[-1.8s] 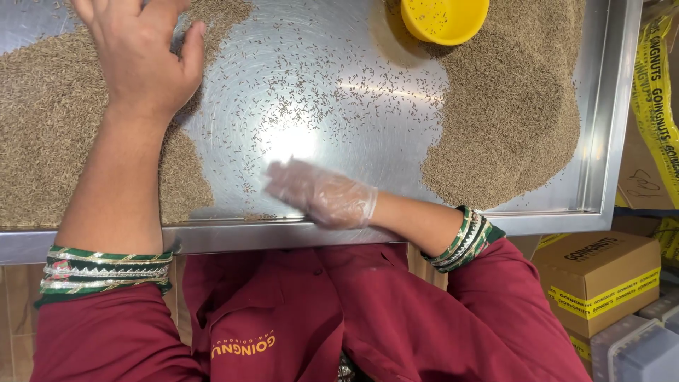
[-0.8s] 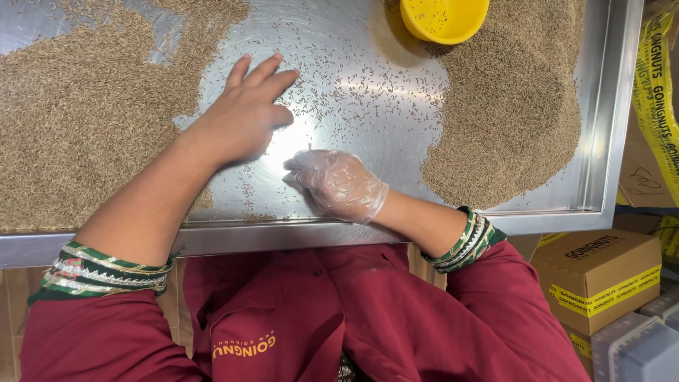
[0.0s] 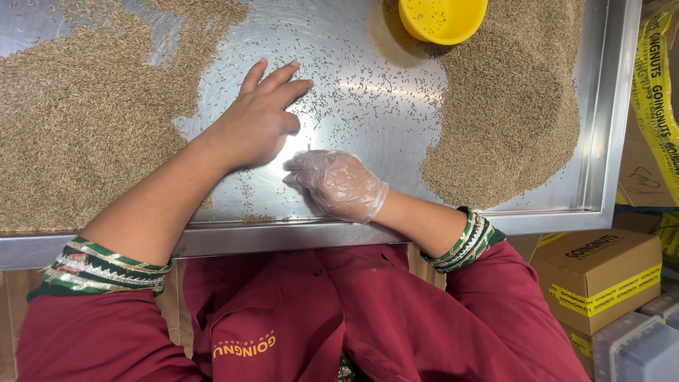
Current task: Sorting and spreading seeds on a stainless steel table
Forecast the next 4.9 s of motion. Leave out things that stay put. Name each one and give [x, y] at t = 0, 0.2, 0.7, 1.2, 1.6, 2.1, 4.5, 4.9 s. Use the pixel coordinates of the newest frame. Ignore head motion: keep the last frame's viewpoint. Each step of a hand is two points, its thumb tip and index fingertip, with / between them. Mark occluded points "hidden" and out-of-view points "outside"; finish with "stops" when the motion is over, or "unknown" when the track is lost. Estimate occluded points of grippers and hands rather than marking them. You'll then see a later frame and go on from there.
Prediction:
small batch of brown seeds: [320, 98] [321, 97] [322, 97] [322, 95] [328, 95] [313, 100] [297, 90] [298, 90]
left hand: [286, 129]/[291, 143] [287, 128]/[293, 141] [284, 129]/[288, 142] [300, 133]/[288, 141] [294, 123]/[300, 128] [167, 8]/[165, 1] [181, 32]/[167, 12] [178, 32]/[165, 11]
right hand: [295, 180]/[287, 174] [294, 180]/[286, 175] [295, 181]/[287, 171] [294, 184]/[287, 175] [292, 181]/[288, 172] [295, 180]/[277, 177] [299, 148]/[292, 110] [288, 158]/[291, 107]

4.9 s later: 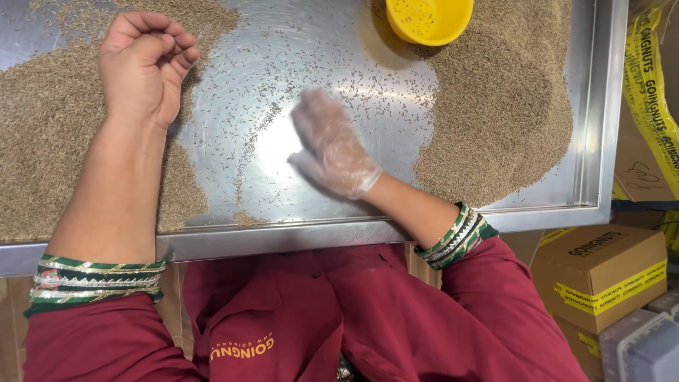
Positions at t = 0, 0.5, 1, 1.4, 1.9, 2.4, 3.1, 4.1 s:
small batch of brown seeds: [292, 95] [295, 87] [351, 92] [351, 92] [351, 92] [351, 92] [351, 92] [284, 108]
left hand: [175, 45]/[162, 25] [169, 43]/[166, 29] [297, 78]/[309, 70] [319, 73]/[323, 76] [319, 67]/[324, 72] [397, 0]/[400, 12] [300, 16]/outside [110, 35]/[24, 10]
right hand: [284, 162]/[286, 112] [297, 131]/[313, 80] [292, 167]/[285, 142] [294, 164]/[286, 139] [298, 160]/[287, 139] [300, 158]/[286, 137] [295, 157]/[280, 133] [301, 145]/[296, 94]

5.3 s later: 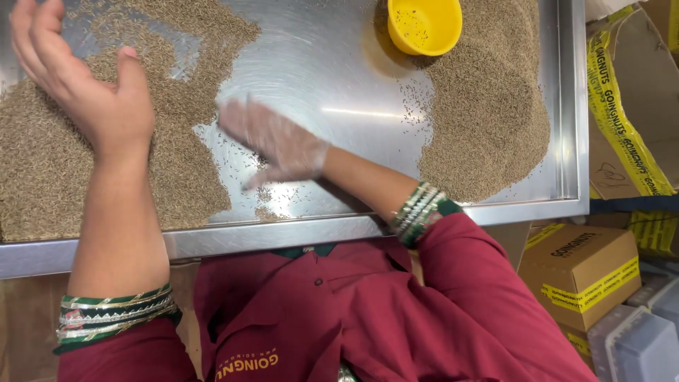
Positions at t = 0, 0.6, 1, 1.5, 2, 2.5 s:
small batch of brown seeds: [239, 154] [220, 173] hidden hidden hidden hidden
handful of brown seeds: hidden hidden hidden [470, 115] [466, 104] [352, 87]
left hand: [130, 55]/[62, 9] [161, 59]/[120, 22] [144, 60]/[104, 24] [151, 59]/[119, 24] [151, 57]/[131, 30] [161, 59]/[141, 40]
right hand: [249, 183]/[224, 110] [239, 216]/[221, 154] [267, 92]/[295, 33] [420, 124]/[455, 89] [461, 100]/[447, 99] [388, 57]/[382, 51]

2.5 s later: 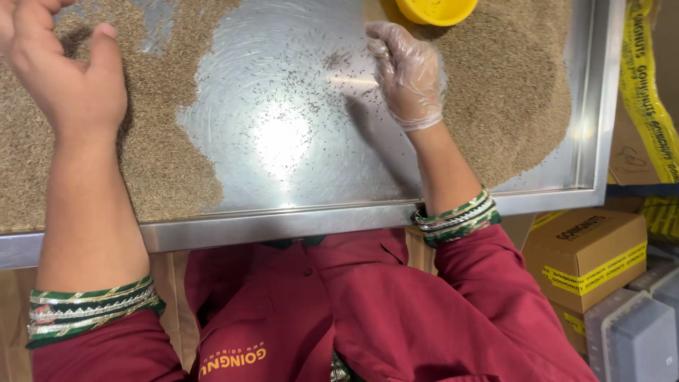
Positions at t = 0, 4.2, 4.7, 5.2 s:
handful of brown seeds: [331, 72] [341, 84] [344, 85] [338, 86]
left hand: [103, 30]/[73, 7] [86, 29]/[75, 12] stops
right hand: [374, 37]/[368, 29] [325, 176]/[317, 143] [402, 117]/[377, 110] [304, 158]/[308, 137]

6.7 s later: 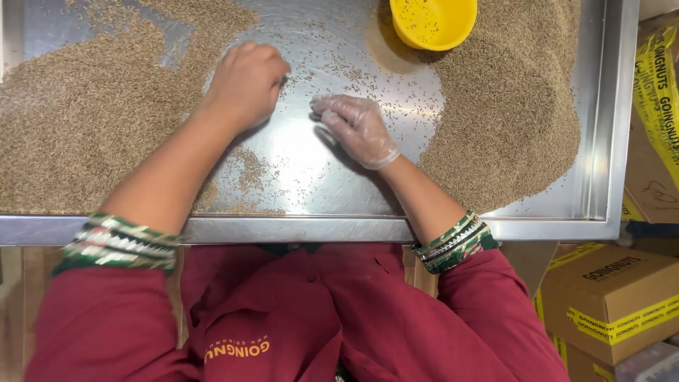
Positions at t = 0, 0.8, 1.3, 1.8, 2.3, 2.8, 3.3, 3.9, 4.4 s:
left hand: [272, 79]/[285, 79] [258, 74]/[271, 67] [266, 81]/[282, 70] [271, 84]/[285, 79] [281, 71]/[284, 71] [280, 62]/[279, 67] [275, 60]/[273, 63] [275, 64]/[276, 65] [269, 65]/[275, 64]
right hand: [320, 118]/[310, 111] [332, 110]/[322, 103] [333, 111]/[322, 103] stops

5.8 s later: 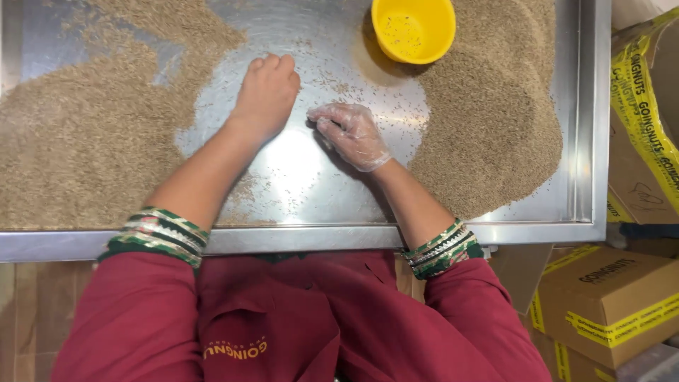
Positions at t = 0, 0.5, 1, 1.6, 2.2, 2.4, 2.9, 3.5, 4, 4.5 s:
handful of brown seeds: [297, 101] [297, 101] [327, 90] [297, 89] [290, 88] [291, 89] [281, 95] [255, 111] [246, 112] [247, 113]
left hand: [281, 87]/[288, 86] [395, 2]/outside [304, 0]/[302, 1] [186, 23]/outside [183, 26]/[167, 3] [183, 27]/[171, 7] [186, 33]/[176, 18] [190, 36]/[166, 32] [244, 169]/[234, 59] [197, 54]/[176, 73]
right hand: [318, 122]/[309, 114] [299, 145]/[294, 141] [334, 120]/[321, 120] [347, 144]/[353, 145] [324, 133]/[303, 120] [339, 110]/[336, 75] [353, 98]/[343, 95] [326, 155]/[324, 161] [316, 141]/[316, 149] [306, 148]/[305, 101]

